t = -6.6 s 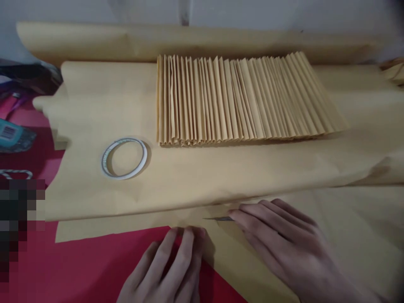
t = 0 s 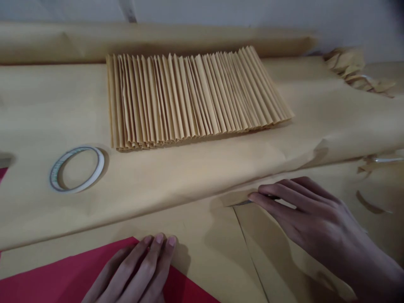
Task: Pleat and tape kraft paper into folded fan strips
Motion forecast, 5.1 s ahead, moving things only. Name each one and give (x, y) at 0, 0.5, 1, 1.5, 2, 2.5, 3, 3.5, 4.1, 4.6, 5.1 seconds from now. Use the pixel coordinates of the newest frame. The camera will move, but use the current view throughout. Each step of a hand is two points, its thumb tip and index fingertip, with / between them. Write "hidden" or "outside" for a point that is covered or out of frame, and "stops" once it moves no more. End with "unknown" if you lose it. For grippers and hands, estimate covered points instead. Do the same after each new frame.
slim craft knife: (268, 198) (273, 196) (276, 196) (333, 247) (271, 254) (254, 237) (244, 229) (244, 236) (250, 249) (254, 262) (264, 285)
right hand: (268, 203)/(251, 201) (277, 200)/(257, 199) (278, 199)/(260, 200) (326, 242)/(308, 237) (261, 241)/(242, 226) (268, 252)/(241, 234) (265, 258)/(237, 232) (267, 271)/(237, 242) (277, 290)/(242, 251) outside/(246, 262) outside/(255, 284)

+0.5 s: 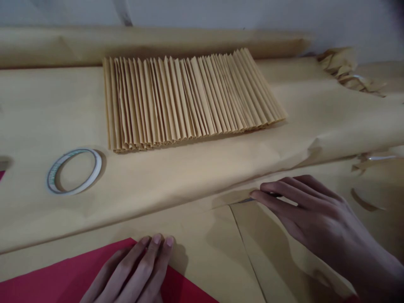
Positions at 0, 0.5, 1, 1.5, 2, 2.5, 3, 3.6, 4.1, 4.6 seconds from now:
slim craft knife: (268, 195) (271, 195) (325, 243) (267, 253) (250, 235) (240, 228) (241, 234) (246, 248) (251, 261) (260, 283)
right hand: (273, 199)/(253, 198) (273, 198)/(256, 199) (318, 239)/(301, 235) (257, 239)/(238, 225) (264, 250)/(238, 233) (261, 256)/(233, 231) (263, 269)/(233, 241) (273, 288)/(239, 250) outside/(243, 261) outside/(252, 282)

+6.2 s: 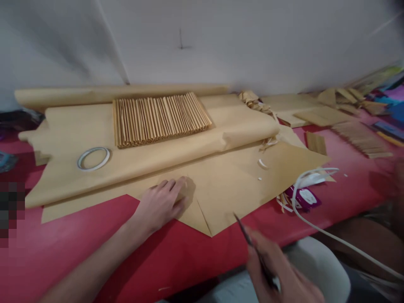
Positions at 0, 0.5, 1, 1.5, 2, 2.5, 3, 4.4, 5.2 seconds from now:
slim craft knife: hidden (204, 179) (204, 175) (193, 174) (192, 172) (227, 174) stops
small kraft paper piece: (188, 209) (188, 209) (180, 199) (182, 203) (174, 204) (169, 217) (164, 216) (164, 214) (127, 247)
left hand: (185, 198)/(184, 180) (185, 240)/(192, 209) (178, 222)/(184, 210) (170, 215)/(184, 201) (156, 220)/(161, 197) (149, 217)/(149, 198) (139, 224)/(145, 205) (141, 219)/(144, 199) (108, 235)/(120, 229)

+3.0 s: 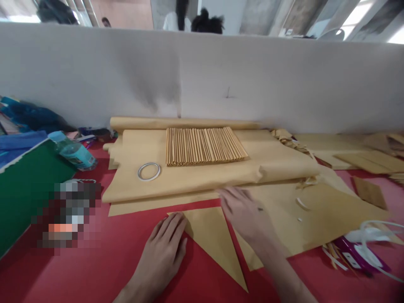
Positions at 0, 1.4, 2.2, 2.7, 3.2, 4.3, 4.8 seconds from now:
small kraft paper piece: (211, 234) (211, 232) (191, 242) (183, 250) (193, 249) (188, 229) (185, 231)
left hand: (182, 237)/(187, 219) (182, 232)/(186, 214) (160, 239)/(171, 236) (159, 245)/(183, 232) (168, 292)/(183, 258) (190, 261)/(191, 241) (189, 265)/(192, 240)
right hand: (221, 199)/(213, 192) (294, 185)/(287, 175) (215, 255)/(202, 258) (213, 275)/(182, 254) (209, 291)/(189, 266) (192, 219)/(193, 212) (187, 218)/(189, 215)

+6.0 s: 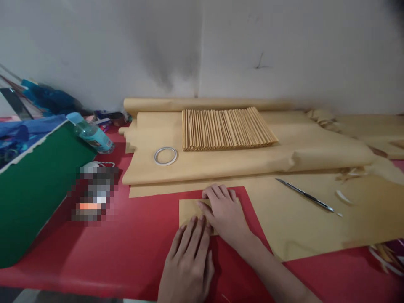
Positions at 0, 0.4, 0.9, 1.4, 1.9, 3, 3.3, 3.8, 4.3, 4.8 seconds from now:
small kraft paper piece: (202, 215) (203, 214) (203, 214) (203, 213) (204, 214) (211, 209) (212, 215) (213, 216) (212, 219) (198, 223)
left hand: (210, 249)/(211, 225) (208, 249)/(212, 224) (206, 249)/(212, 225) (208, 249)/(212, 224) (209, 248)/(212, 224) (207, 251)/(211, 230) (202, 251)/(213, 228) (189, 258)/(202, 236) (181, 261)/(197, 239) (205, 267)/(206, 251)
right hand: (201, 200)/(204, 201) (201, 200)/(204, 201) (201, 200)/(204, 201) (200, 199)/(204, 201) (200, 200)/(204, 201) (206, 227)/(200, 217) (225, 250)/(211, 234) (216, 254)/(209, 234) (259, 252)/(238, 238) (232, 223)/(223, 210)

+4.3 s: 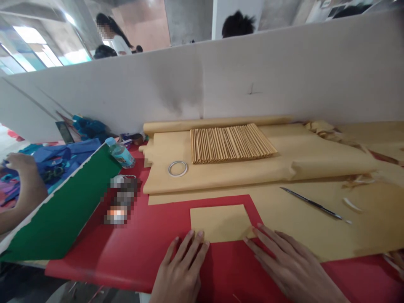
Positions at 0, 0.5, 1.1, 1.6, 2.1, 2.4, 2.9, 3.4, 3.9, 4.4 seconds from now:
small kraft paper piece: (221, 224) (209, 228) (207, 229) (206, 230) (204, 226) (203, 230) (197, 225) (198, 211) (205, 225) (208, 220)
left hand: (195, 262)/(209, 242) (218, 270)/(217, 256) (218, 280)/(222, 259) unknown
right hand: (267, 256)/(246, 243) (240, 229)/(231, 217) (230, 219)/(226, 204) (220, 221)/(226, 207) (226, 203)/(226, 200) (222, 209)/(220, 204) (225, 211)/(226, 214) (228, 209)/(225, 201) (235, 230)/(216, 230) (246, 243)/(234, 243)

